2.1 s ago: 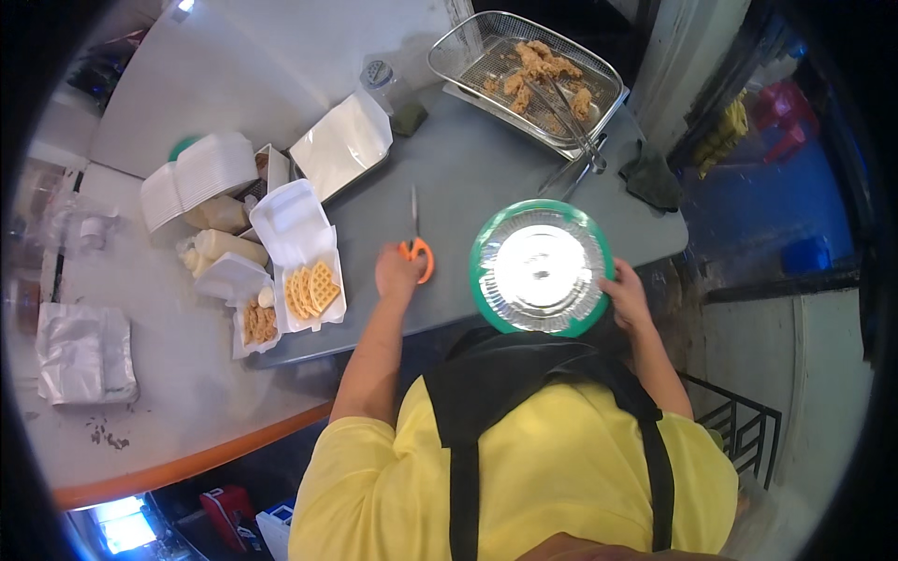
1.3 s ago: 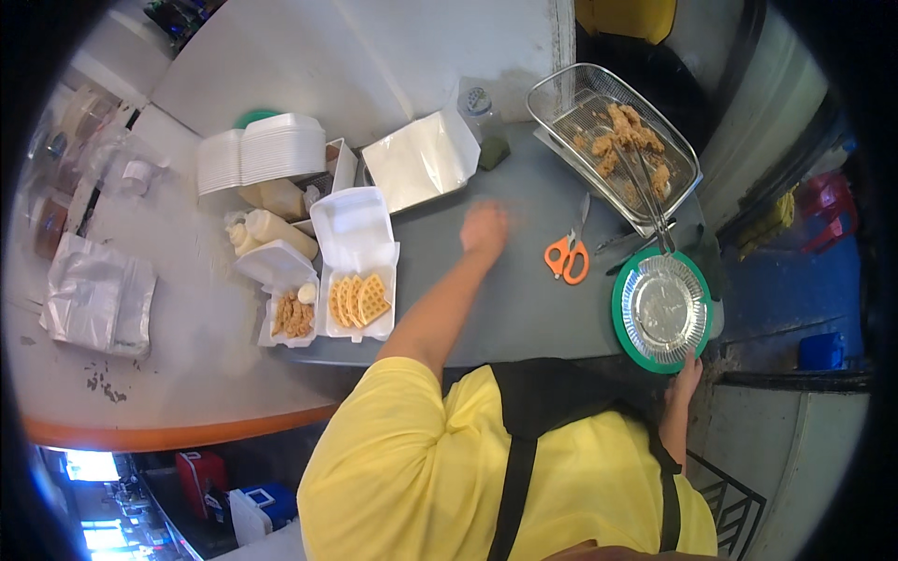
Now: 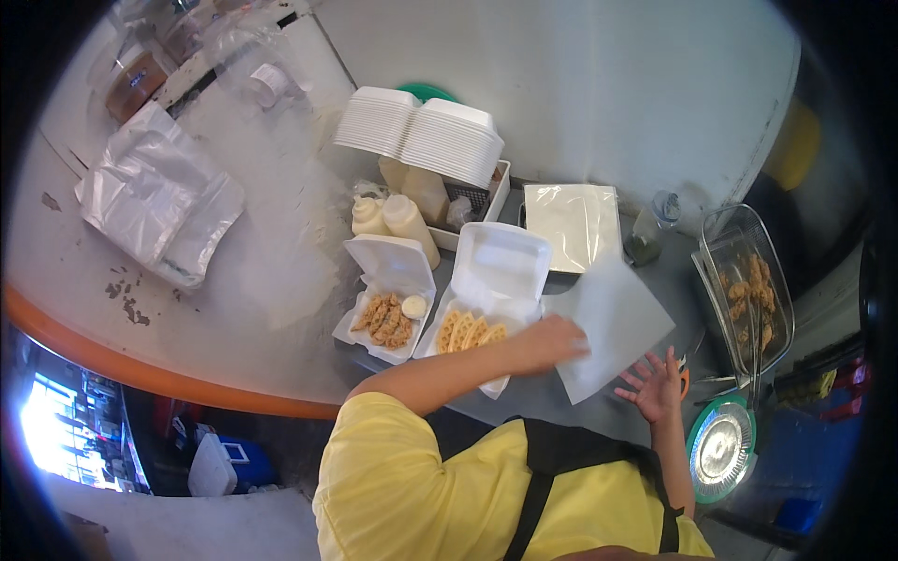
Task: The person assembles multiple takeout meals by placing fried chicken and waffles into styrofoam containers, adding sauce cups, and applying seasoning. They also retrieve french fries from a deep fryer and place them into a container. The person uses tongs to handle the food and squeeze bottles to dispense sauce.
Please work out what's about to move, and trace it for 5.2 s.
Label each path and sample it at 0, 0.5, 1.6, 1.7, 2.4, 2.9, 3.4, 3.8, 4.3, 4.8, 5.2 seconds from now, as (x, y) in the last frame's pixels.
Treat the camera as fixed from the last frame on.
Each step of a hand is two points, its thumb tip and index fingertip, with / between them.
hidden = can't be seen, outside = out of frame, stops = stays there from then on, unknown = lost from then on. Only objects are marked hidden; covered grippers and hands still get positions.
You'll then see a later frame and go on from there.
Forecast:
white wax paper sheet: (612, 323) (577, 336) (736, 362) (754, 380) (759, 394) (633, 383) (630, 392) stops
white foam clamshell container: (418, 126) (420, 132) (616, 333) (615, 356) (624, 366) stops
metal tongs: (751, 351) (751, 351) (751, 351) (751, 351) (751, 351) (751, 351) (751, 351) (756, 352) (737, 339) (725, 291) (729, 289)
left hand: (565, 352)/(581, 349) (440, 162)/(440, 163) (611, 403)/(616, 384) (613, 415)/(618, 400) (582, 334)/(588, 338) (598, 358)/(602, 363) (592, 370)/(578, 349) (581, 359)/(559, 338) (737, 366)/(725, 366) (718, 320)/(714, 296) (729, 308)/(723, 309)
right hand: (669, 349)/(643, 350) (610, 345)/(636, 329) (772, 397)/(770, 397) (781, 412)/(779, 411) (778, 429)/(777, 423) (679, 396)/(674, 392) (673, 395)/(679, 388) (736, 394)/(741, 386) (736, 383)/(731, 380) (709, 434)/(717, 408) (727, 428)/(732, 409)

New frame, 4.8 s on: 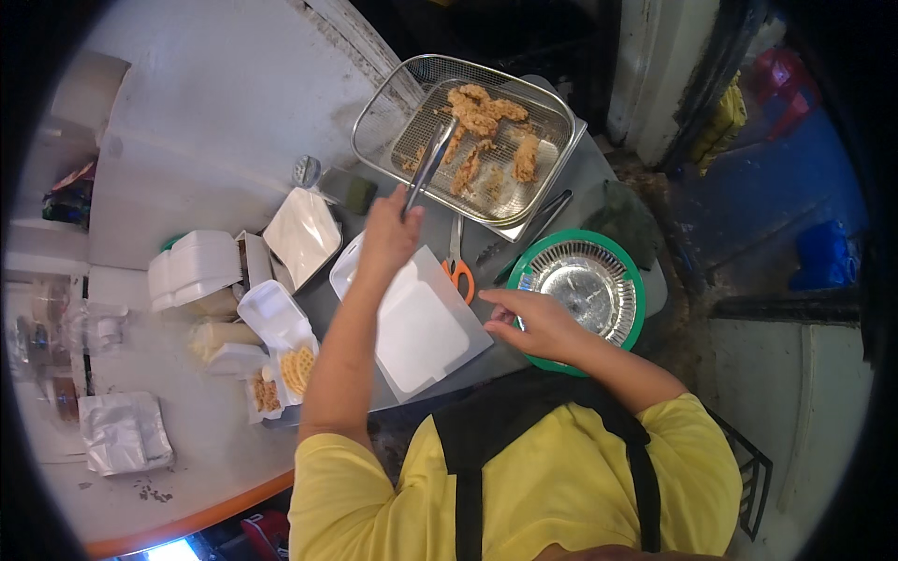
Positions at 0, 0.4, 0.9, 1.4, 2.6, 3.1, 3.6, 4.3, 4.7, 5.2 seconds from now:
metal tongs: (428, 165) (443, 154) (368, 230) (365, 375) (355, 373) (344, 256) (459, 128) (438, 176) (425, 195) (453, 125)
fried chicken strip: (463, 112) (460, 110) (406, 190) (391, 353) (397, 358) stops
fried chicken strip: (480, 101) (480, 101) (480, 101) (460, 96) (419, 337) (410, 347) stops
left hand: (419, 210)/(404, 191) (440, 179)/(440, 183) (338, 279)/(341, 267) (346, 402)/(345, 396) (337, 397)/(335, 392) (318, 302)/(309, 277) (429, 150)/(426, 144) (400, 195)/(402, 186) (398, 230)/(393, 221) (428, 157)/(423, 155)
right hand: (492, 327)/(484, 293) (525, 299)/(522, 272) (525, 160)/(526, 153) (469, 106)/(480, 89) (440, 336)/(444, 327) (440, 316)/(437, 294) (546, 246)/(551, 245) (560, 167)/(556, 157) (539, 140)/(543, 133) (523, 149)/(532, 121)

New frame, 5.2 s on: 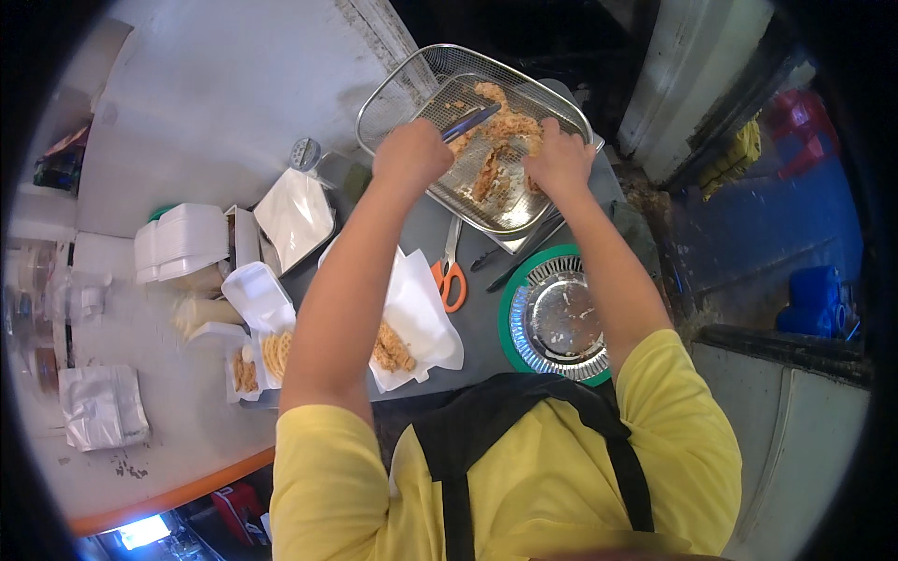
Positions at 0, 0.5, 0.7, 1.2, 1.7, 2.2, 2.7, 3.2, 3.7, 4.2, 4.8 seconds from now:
metal tongs: (466, 123) (437, 117) (383, 216) (380, 368) (363, 371) (439, 235) (496, 190) hidden hidden hidden hidden
fried chicken strip: (492, 97) (474, 83) (438, 170) (400, 344) (396, 343) (396, 343) (396, 343) (396, 343) (396, 343) (396, 343) hidden
fried chicken strip: (533, 165) (547, 136) (508, 177) (422, 328) (422, 328) (415, 332) (407, 337) (399, 342) (399, 342) (399, 342) hidden
left hand: (435, 154)/(430, 151) (408, 162)/(405, 145) (348, 264)/(350, 244) (363, 398)/(362, 386) (346, 401)/(341, 386) (434, 264)/(423, 228) (415, 241)/(404, 231) (274, 426)/(273, 420) (265, 405)/(274, 409) (237, 387)/(235, 377) (198, 347)/(188, 333)
right hand: (534, 157)/(547, 129) (553, 135)/(570, 114) (523, 177)/(530, 142) (428, 321)/(423, 294) (433, 325)/(424, 310) (487, 281)/(480, 258) (530, 264)/(529, 228) (336, 395)/(324, 383) (354, 433)/(363, 425) (313, 388)/(309, 379) (286, 374)/(279, 354)

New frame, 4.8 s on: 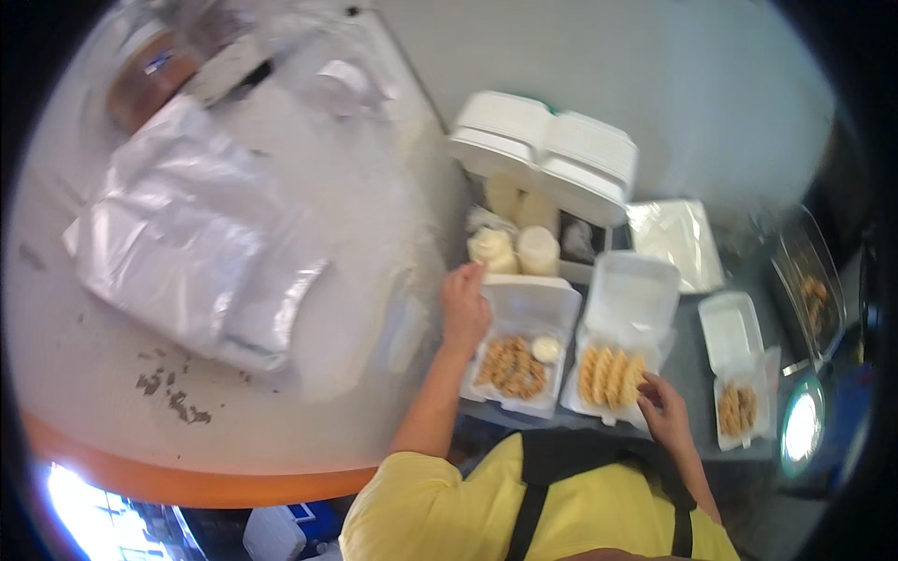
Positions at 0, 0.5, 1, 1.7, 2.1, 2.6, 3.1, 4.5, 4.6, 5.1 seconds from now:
printed paper receipt: (341, 87) (346, 85) (354, 88) (361, 94) (360, 97) (343, 107) (334, 113) (334, 111) (334, 112) (333, 88)
printed paper receipt: hidden hidden hidden hidden hidden hidden (363, 86) (386, 92) (385, 93) (372, 87)
left hand: (473, 291)/(479, 264) (384, 100)/(371, 98) (363, 114)/(361, 110) (375, 131)/(368, 110) (377, 137)/(368, 114) (353, 148)/(342, 127) (340, 158)/(331, 140) (337, 159)/(328, 144) (336, 159)/(327, 144) (340, 164)/(332, 151)
right hand: (641, 400)/(644, 374) (627, 384)/(630, 355) (578, 343)/(574, 316) (569, 348)/(564, 323) (572, 346)/(567, 323) (514, 200)/(520, 196) (379, 90)/(398, 86) (403, 101)/(407, 109) (403, 102)/(406, 109) (441, 120)/(449, 126)

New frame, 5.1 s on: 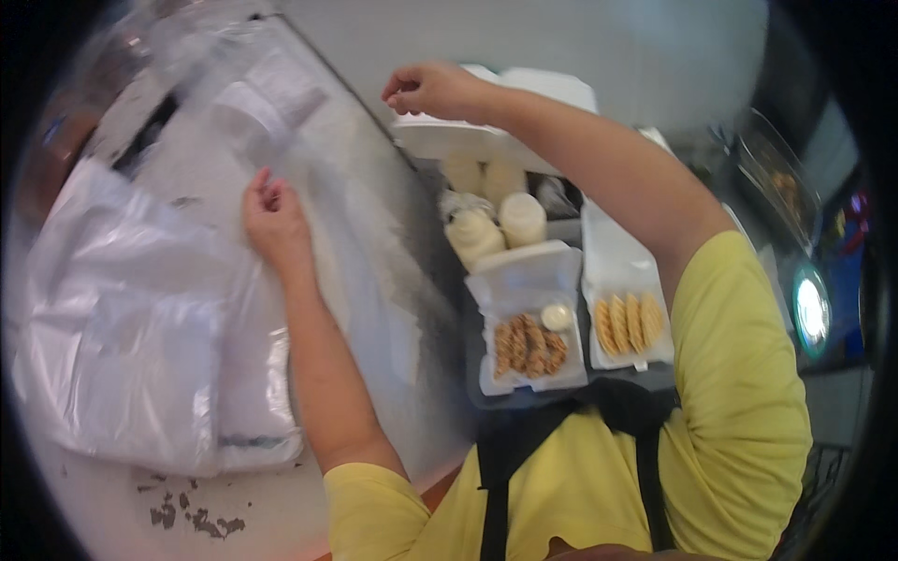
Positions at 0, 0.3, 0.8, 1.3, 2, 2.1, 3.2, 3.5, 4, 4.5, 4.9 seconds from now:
foam clamshell container with waffles: (626, 292) (626, 292) (652, 269) (657, 273) (662, 276) (665, 276) (663, 273) (692, 249) (703, 273) stops
small plastic sauce cup: hidden hidden hidden (600, 211) (639, 193) (649, 189) (593, 218) (654, 183) (725, 208) (746, 238) (727, 232)
left hand: (280, 185)/(266, 173) (360, 186)/(358, 185) (540, 186)/(536, 180) (588, 202)/(587, 198) (631, 213)/(637, 178) (640, 209)/(645, 172) (583, 223)/(591, 199) (646, 201)/(650, 164) (704, 218)/(735, 179) (733, 237)/(758, 187) (733, 256)/(743, 206)
right hand: (385, 102)/(394, 107) (583, 122)/(598, 134) (630, 219)/(629, 189) (663, 279)/(660, 249) (672, 293)/(666, 270) (674, 292)/(667, 270) (670, 304)/(666, 279) (679, 273)/(678, 241) (734, 235)/(714, 194) (750, 267)/(741, 213) (719, 265)/(715, 216)

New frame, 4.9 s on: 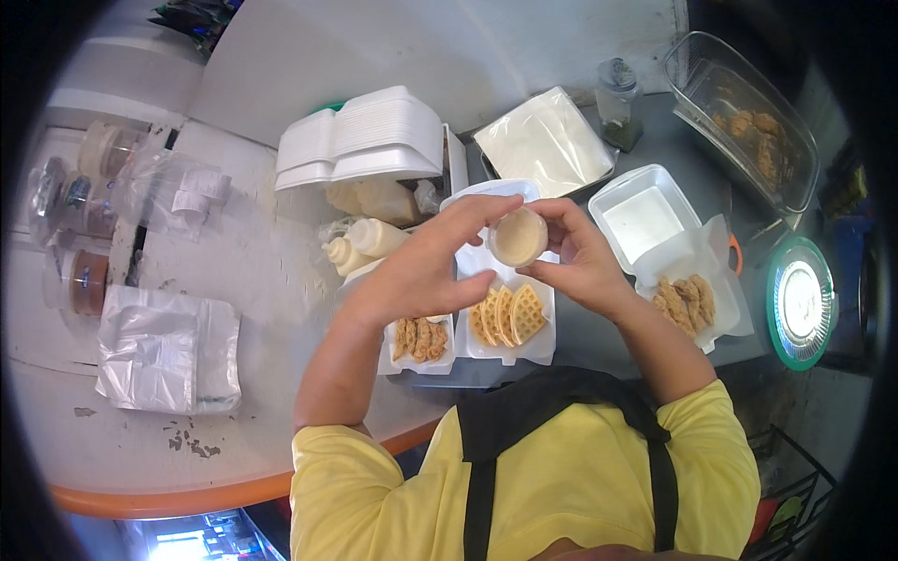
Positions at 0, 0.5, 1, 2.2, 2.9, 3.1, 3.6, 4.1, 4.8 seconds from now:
foam clamshell container with waffles: (504, 280) (501, 273) (491, 289) (487, 293) (488, 297) (492, 297) (489, 299) (495, 291) (504, 275)
small plastic sauce cup: (518, 237) (459, 184) (484, 209) (479, 207) (479, 207) (479, 207) (479, 207) (479, 207) hidden
small crumpled clear plastic bag: (427, 196) (427, 196) (427, 196) hidden hidden hidden hidden (414, 205) (392, 200)
left hand: (500, 273)/(520, 204) (465, 199)/(455, 161) (479, 217)/(478, 197) (445, 209)/(442, 204) (447, 197)/(447, 195) (448, 199)/(445, 195) (446, 200)/(436, 185) (397, 201)/(400, 192) (376, 190)/(370, 188)
right hand: (519, 275)/(520, 213) (507, 228)/(508, 188) (514, 295)/(508, 271) (517, 299)/(502, 272) (509, 299)/(495, 274) (510, 302)/(495, 276) (504, 297)/(488, 270) (501, 261)/(490, 237) (442, 224)/(425, 198)

